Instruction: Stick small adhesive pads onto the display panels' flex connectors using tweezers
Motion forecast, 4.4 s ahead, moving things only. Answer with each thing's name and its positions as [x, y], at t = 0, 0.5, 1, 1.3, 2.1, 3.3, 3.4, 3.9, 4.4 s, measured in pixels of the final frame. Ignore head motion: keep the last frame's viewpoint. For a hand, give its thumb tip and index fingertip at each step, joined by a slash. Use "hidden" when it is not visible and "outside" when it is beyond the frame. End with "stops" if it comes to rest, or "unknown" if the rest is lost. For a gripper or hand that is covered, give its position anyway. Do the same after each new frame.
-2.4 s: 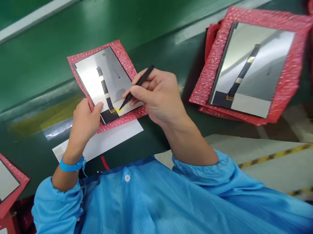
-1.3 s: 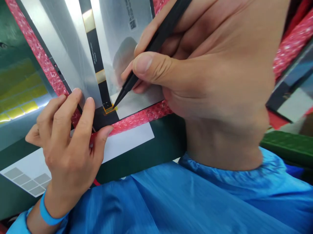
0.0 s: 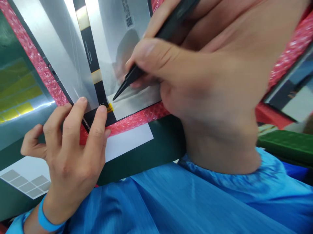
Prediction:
black tweezers: [154, 44] [166, 38] [62, 160] [21, 209] outside [116, 53] stops
small gray adhesive pad: [40, 181] [40, 181] [40, 181] [40, 181] [41, 212] [102, 114] [102, 114] [102, 115] [108, 114]
left hand: [100, 135]/[108, 113] [102, 140]/[107, 114] [75, 181]/[67, 160] [63, 186]/[40, 170] [62, 184]/[36, 173] [97, 137]/[96, 118] [97, 137]/[95, 118] [98, 137]/[96, 117] [100, 136]/[105, 120]
right hand: [123, 44]/[144, 59] [128, 47]/[147, 48] unknown

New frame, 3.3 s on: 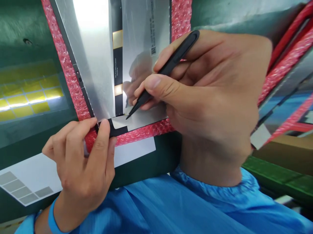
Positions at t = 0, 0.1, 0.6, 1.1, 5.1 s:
left hand: [107, 143]/[112, 124] [107, 143]/[111, 124] [108, 143]/[112, 123] [108, 141]/[118, 126] unknown

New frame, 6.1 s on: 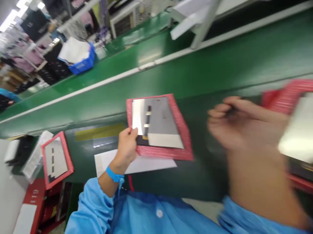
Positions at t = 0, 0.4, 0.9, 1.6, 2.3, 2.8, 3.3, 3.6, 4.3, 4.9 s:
black tweezers: hidden [191, 116] [139, 119] [131, 122] [130, 121] [175, 125] [176, 126] stops
small yellow adhesive film: hidden hidden hidden [127, 134] [124, 133] [165, 142] [163, 146] stops
left hand: [142, 124]/[145, 128] [147, 139]/[143, 138] [121, 134]/[122, 129] [120, 135]/[125, 130] [119, 133]/[126, 129] [121, 131]/[126, 127] [151, 153]/[159, 147] [152, 154]/[159, 147] [152, 155]/[159, 146] [152, 154]/[160, 145]

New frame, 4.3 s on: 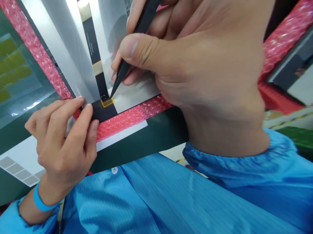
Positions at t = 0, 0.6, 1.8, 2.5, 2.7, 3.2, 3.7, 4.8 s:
black tweezers: [137, 38] [137, 39] [156, 21] [23, 187] [29, 177] [26, 182] [28, 180] [120, 47]
small yellow adhesive film: [107, 102] [107, 101] [114, 107] [114, 107] [114, 107] [114, 107] [114, 107] hidden
small gray adhesive pad: [42, 181] [42, 181] [42, 181] [42, 181] [42, 181] [42, 181] [42, 181] [106, 108]
left hand: [93, 129]/[100, 108] [92, 128]/[100, 105] [102, 133]/[111, 104] [66, 176]/[30, 161] [65, 179]/[34, 159] [65, 179]/[40, 155] [67, 178]/[40, 154] [92, 137]/[89, 122]
right hand: [112, 49]/[140, 31] [112, 45]/[134, 30] [123, 31]/[155, 22] [1, 209]/[33, 176] [11, 198]/[37, 170] [8, 202]/[37, 172] [12, 199]/[36, 173] [81, 63]/[121, 41]

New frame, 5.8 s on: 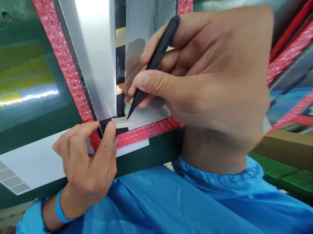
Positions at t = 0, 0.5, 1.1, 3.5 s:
right hand: [114, 88]/[151, 74] [111, 85]/[151, 79] [111, 87]/[147, 81] unknown

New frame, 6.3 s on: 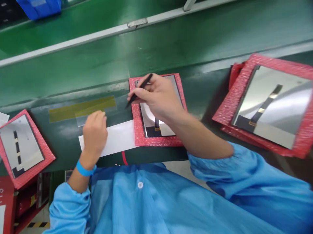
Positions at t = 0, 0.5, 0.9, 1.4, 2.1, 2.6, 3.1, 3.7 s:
black tweezers: [139, 90] [126, 89] [126, 89] [130, 87] [191, 91] [197, 100] [197, 102] [195, 103]
display panel on pink bubble wrap: [159, 109] [159, 109] [159, 109] [159, 109] [166, 91] [176, 94] stops
small yellow adhesive film: hidden [115, 106] [115, 106] [117, 105] [166, 110] [170, 118] [169, 120] [171, 118]
left hand: [104, 117]/[108, 114] [110, 110]/[109, 106] [111, 110]/[111, 106] [109, 108]/[110, 104] [159, 135]/[157, 117] [158, 140]/[165, 122] stops
right hand: [131, 89]/[139, 86] [118, 89]/[127, 87] [117, 91]/[127, 88] [122, 82]/[132, 83] [182, 87]/[192, 88] [182, 100]/[195, 102] [177, 102]/[192, 102] [188, 96]/[199, 104]

